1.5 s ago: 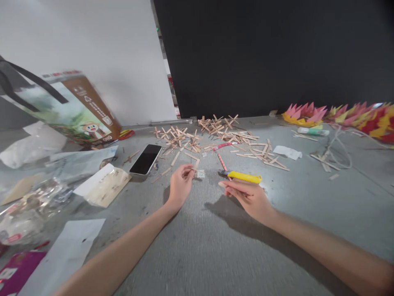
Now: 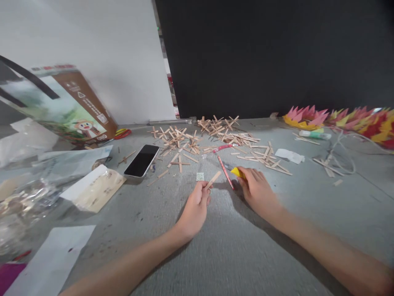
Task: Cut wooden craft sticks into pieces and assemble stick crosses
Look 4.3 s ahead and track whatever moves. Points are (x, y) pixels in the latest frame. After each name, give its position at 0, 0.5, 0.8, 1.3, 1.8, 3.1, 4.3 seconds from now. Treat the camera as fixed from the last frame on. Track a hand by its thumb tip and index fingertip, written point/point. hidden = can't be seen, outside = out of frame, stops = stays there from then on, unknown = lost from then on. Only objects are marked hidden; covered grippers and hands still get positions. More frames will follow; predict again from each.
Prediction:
yellow and black utility knife: (240, 173) (239, 185) (234, 193) (233, 194) (230, 195) (228, 192) (236, 203)
short wooden craft stick: (213, 180) (202, 174) (207, 173) (210, 174) (211, 174) (207, 173) hidden
left hand: (214, 188)/(219, 192) (209, 180)/(213, 189) (210, 184)/(212, 191) (211, 187)/(214, 194) (208, 190)/(211, 195) (214, 179)/(212, 193) (225, 213)/(225, 212)
right hand: (246, 180)/(240, 173) (243, 193)/(239, 177) (240, 199)/(231, 184) (239, 200)/(229, 184) (236, 203)/(227, 186) (232, 197)/(227, 188) (242, 200)/(230, 198)

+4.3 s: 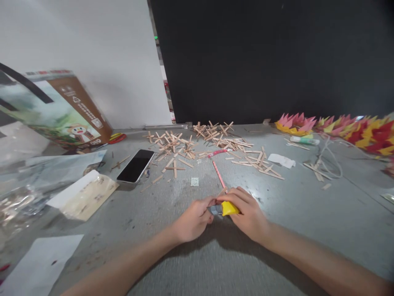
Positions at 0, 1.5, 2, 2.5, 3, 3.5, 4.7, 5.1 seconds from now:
yellow and black utility knife: (229, 209) (218, 207) (219, 207) (219, 207) (219, 206) (218, 205) stops
left hand: (219, 219)/(219, 218) (208, 195)/(205, 206) (209, 196)/(205, 208) (209, 196)/(206, 207) (208, 197)/(203, 207) (208, 194)/(205, 205) (207, 196)/(208, 204) (207, 194)/(207, 202)
right hand: (236, 205)/(224, 204) (227, 217)/(217, 197) (228, 216)/(217, 196) (228, 215)/(217, 196) (228, 212)/(216, 195) stops

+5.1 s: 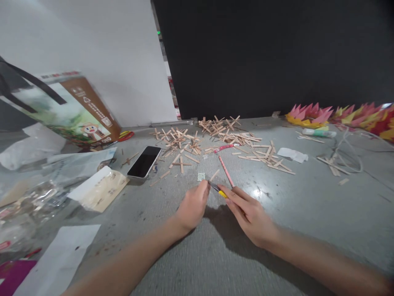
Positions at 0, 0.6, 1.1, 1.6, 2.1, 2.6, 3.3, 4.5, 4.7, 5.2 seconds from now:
yellow and black utility knife: (225, 196) (225, 196) (225, 196) (226, 199) (229, 191) (229, 193) (237, 186) (242, 178) (239, 185) (234, 193)
short wooden craft stick: (213, 177) (213, 177) (211, 176) (207, 174) (205, 173) (210, 176) (211, 194) (222, 183) (212, 173) (212, 174)
left hand: (213, 188)/(214, 196) (213, 189)/(214, 198) (212, 188)/(213, 196) (211, 184)/(211, 193) (210, 179)/(210, 192) (216, 186)/(211, 196) (226, 197)/(221, 206) (224, 191)/(225, 201) (214, 184)/(215, 193) (213, 185)/(214, 194)
right hand: (235, 203)/(223, 188) (235, 202)/(222, 188) (234, 202)/(222, 188) (236, 206)/(224, 190) (239, 197)/(229, 186) (239, 197)/(226, 185) (235, 190)/(236, 195) (242, 184)/(242, 179) (241, 190)/(239, 184) (239, 197)/(230, 182)

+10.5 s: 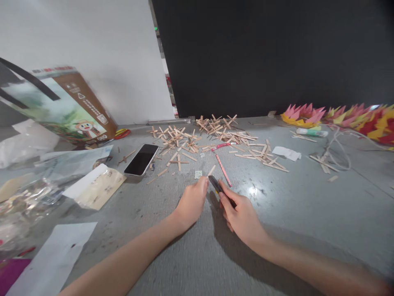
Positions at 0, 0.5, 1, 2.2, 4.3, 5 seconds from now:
yellow and black utility knife: (223, 192) (222, 192) (222, 192) (221, 190) (228, 201) (227, 194)
left hand: (212, 184)/(213, 193) (211, 184)/(213, 192) (211, 182)/(212, 192) (210, 180)/(211, 191) (221, 207)/(224, 205) (217, 186)/(217, 198)
right hand: (226, 195)/(223, 184) (226, 194)/(222, 183) (225, 194)/(222, 183) (223, 192)/(219, 182) (234, 199)/(222, 196) (237, 200)/(224, 174)

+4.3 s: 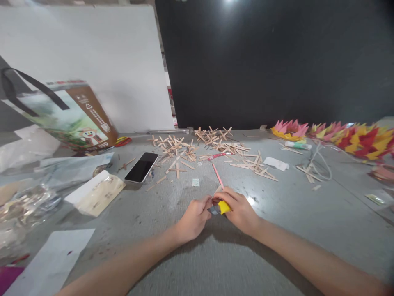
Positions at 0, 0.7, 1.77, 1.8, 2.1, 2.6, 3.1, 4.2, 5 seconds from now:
short wooden craft stick: hidden (211, 186) (215, 183) (216, 185) (217, 182) (223, 178) (233, 178) (229, 187) (233, 195)
wooden stick cross: hidden hidden (177, 167) (178, 167) (187, 170) (200, 172) (211, 185) (217, 191) (214, 194)
left hand: (217, 214)/(220, 212) (213, 193)/(214, 205) (187, 175)/(184, 175) (186, 175)/(184, 175) (187, 175)/(187, 178) (203, 177)/(204, 185) (214, 189)/(214, 199) (218, 196)/(222, 202) (216, 199)/(224, 198)
right hand: (230, 206)/(219, 203) (233, 207)/(221, 182) (230, 185)/(226, 189) (230, 186)/(227, 190) (232, 184)/(231, 192) (236, 182)/(233, 189) (244, 183)/(241, 193) (240, 189)/(239, 199) (246, 197)/(240, 205)

